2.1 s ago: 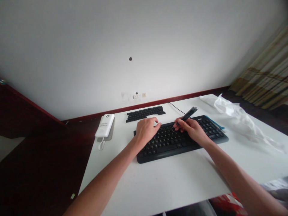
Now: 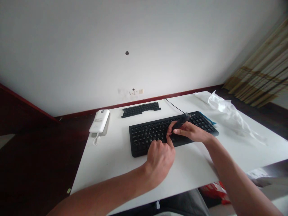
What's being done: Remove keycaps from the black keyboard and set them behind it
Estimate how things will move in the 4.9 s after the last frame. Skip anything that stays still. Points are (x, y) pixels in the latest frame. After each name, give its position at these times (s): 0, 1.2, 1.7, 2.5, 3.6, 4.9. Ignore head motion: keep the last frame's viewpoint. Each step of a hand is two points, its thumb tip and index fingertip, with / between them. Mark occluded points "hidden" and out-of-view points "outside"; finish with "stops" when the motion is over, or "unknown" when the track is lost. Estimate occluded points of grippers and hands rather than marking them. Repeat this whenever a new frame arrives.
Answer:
black pen-shaped prying tool: (179, 124) (182, 112) (182, 112) (182, 112) (184, 111) (176, 120)
black keycap: hidden (147, 118) (147, 117) (144, 113) hidden hidden
left hand: (167, 148)/(168, 137) (148, 119)/(147, 117) (147, 119)/(146, 117) (144, 114)/(144, 113) (173, 139)/(168, 130) (173, 151)/(173, 139)
right hand: (174, 131)/(170, 133) (172, 117)/(170, 119) (172, 117)/(169, 119) (171, 117)/(169, 119) (173, 115)/(172, 118) (171, 129)/(169, 131)

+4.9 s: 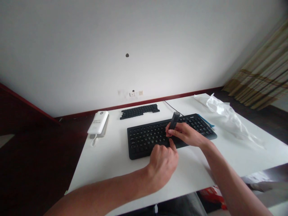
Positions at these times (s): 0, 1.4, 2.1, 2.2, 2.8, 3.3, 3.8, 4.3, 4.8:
black pen-shaped prying tool: (173, 123) (188, 112) (186, 112) (186, 112) (186, 113) (186, 112) (186, 113) (187, 113) (186, 121)
black keycap: hidden (169, 136) (148, 118) (148, 119) (146, 114) hidden hidden hidden hidden
left hand: (171, 154)/(171, 141) (169, 139)/(168, 136) (148, 120)/(147, 118) (148, 120)/(147, 117) (146, 115)/(146, 116) (144, 114)/(144, 114) (144, 114)/(144, 111) (180, 150)/(170, 137) (177, 150)/(171, 141)
right hand: (169, 131)/(167, 134) (178, 115)/(175, 117) (175, 115)/(174, 120) (175, 116)/(174, 120) (176, 116)/(174, 120) (176, 115)/(174, 119) (176, 116)/(174, 119) (177, 117)/(175, 120) (177, 125)/(175, 127)

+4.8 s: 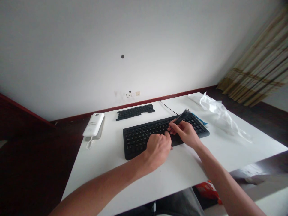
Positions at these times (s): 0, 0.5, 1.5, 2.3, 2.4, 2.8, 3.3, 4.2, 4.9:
black pen-shaped prying tool: (179, 119) (175, 122) (184, 118) (189, 115) (188, 116) (187, 116) stops
black keycap: hidden hidden hidden (154, 120) (148, 118) (145, 117) (144, 114) (142, 112) hidden
left hand: (172, 148)/(166, 139) (171, 147)/(171, 138) (171, 143)/(169, 137) (154, 121)/(153, 120) (148, 119)/(148, 117) (146, 118)/(145, 115) (144, 114)/(144, 115) (142, 114)/(142, 110) (175, 146)/(168, 134)
right hand: (170, 123)/(170, 126) (169, 127)/(167, 129) (174, 123)/(171, 125) (178, 119)/(175, 120) (177, 119)/(175, 120) stops

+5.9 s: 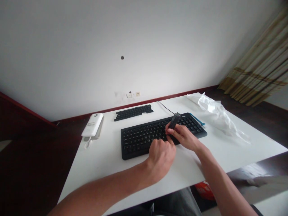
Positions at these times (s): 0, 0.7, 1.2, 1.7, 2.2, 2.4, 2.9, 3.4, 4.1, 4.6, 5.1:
black pen-shaped prying tool: (173, 123) (179, 123) (187, 117) (189, 116) (188, 116) (188, 116) (187, 116) stops
black keycap: hidden hidden hidden (168, 134) (146, 119) (146, 118) (145, 116) (144, 114) (144, 113) hidden hidden
left hand: (168, 146)/(168, 137) (171, 145)/(168, 138) (170, 140)/(166, 135) (169, 136)/(166, 134) (146, 119)/(144, 118) (146, 119)/(144, 116) (146, 118)/(145, 116) (144, 114)/(144, 114) (143, 114)/(143, 113) (148, 114)/(149, 111) (148, 115)/(150, 111)
right hand: (168, 129)/(166, 132) (172, 129)/(168, 130) (176, 121)/(174, 122) (178, 119)/(176, 119) (177, 119)/(175, 120) (177, 119)/(175, 120) (177, 119)/(175, 120) stops

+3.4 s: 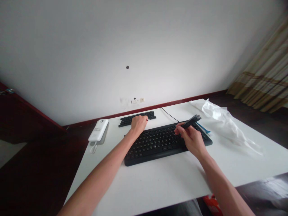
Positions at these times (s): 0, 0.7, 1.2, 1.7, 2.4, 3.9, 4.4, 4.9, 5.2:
black pen-shaped prying tool: (189, 123) (188, 123) (187, 123) (187, 123) (187, 123) (158, 115) (157, 115) (146, 123) (138, 131)
left hand: (147, 120)/(147, 121) (146, 120)/(146, 119) (150, 121)/(152, 117) (150, 121)/(152, 118) (149, 122)/(150, 118) (122, 129)/(116, 137) (122, 129)/(116, 137) (122, 134)/(122, 139) (130, 170)/(126, 156)
right hand: (179, 126)/(177, 127) (178, 126)/(176, 128) (177, 126)/(176, 128) (177, 126)/(175, 129) (177, 126)/(176, 129) (152, 119)/(151, 118) (151, 119)/(151, 117) (137, 128)/(137, 129) (129, 139)/(131, 140)

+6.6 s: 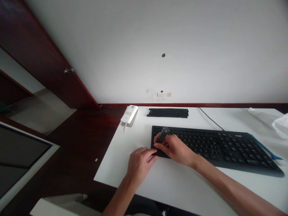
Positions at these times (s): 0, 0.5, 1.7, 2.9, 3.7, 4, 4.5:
black pen-shaped prying tool: (162, 136) (165, 135) (162, 136) (160, 137) (164, 142) (167, 148) (164, 134)
left hand: (156, 157)/(157, 151) (154, 154)/(158, 151) (153, 150)/(154, 147) stops
right hand: (156, 144)/(155, 146) (157, 143)/(156, 143) (157, 144)/(156, 142) (154, 145)/(155, 145) (155, 149)/(156, 148) (157, 150)/(157, 149) (155, 143)/(157, 141)

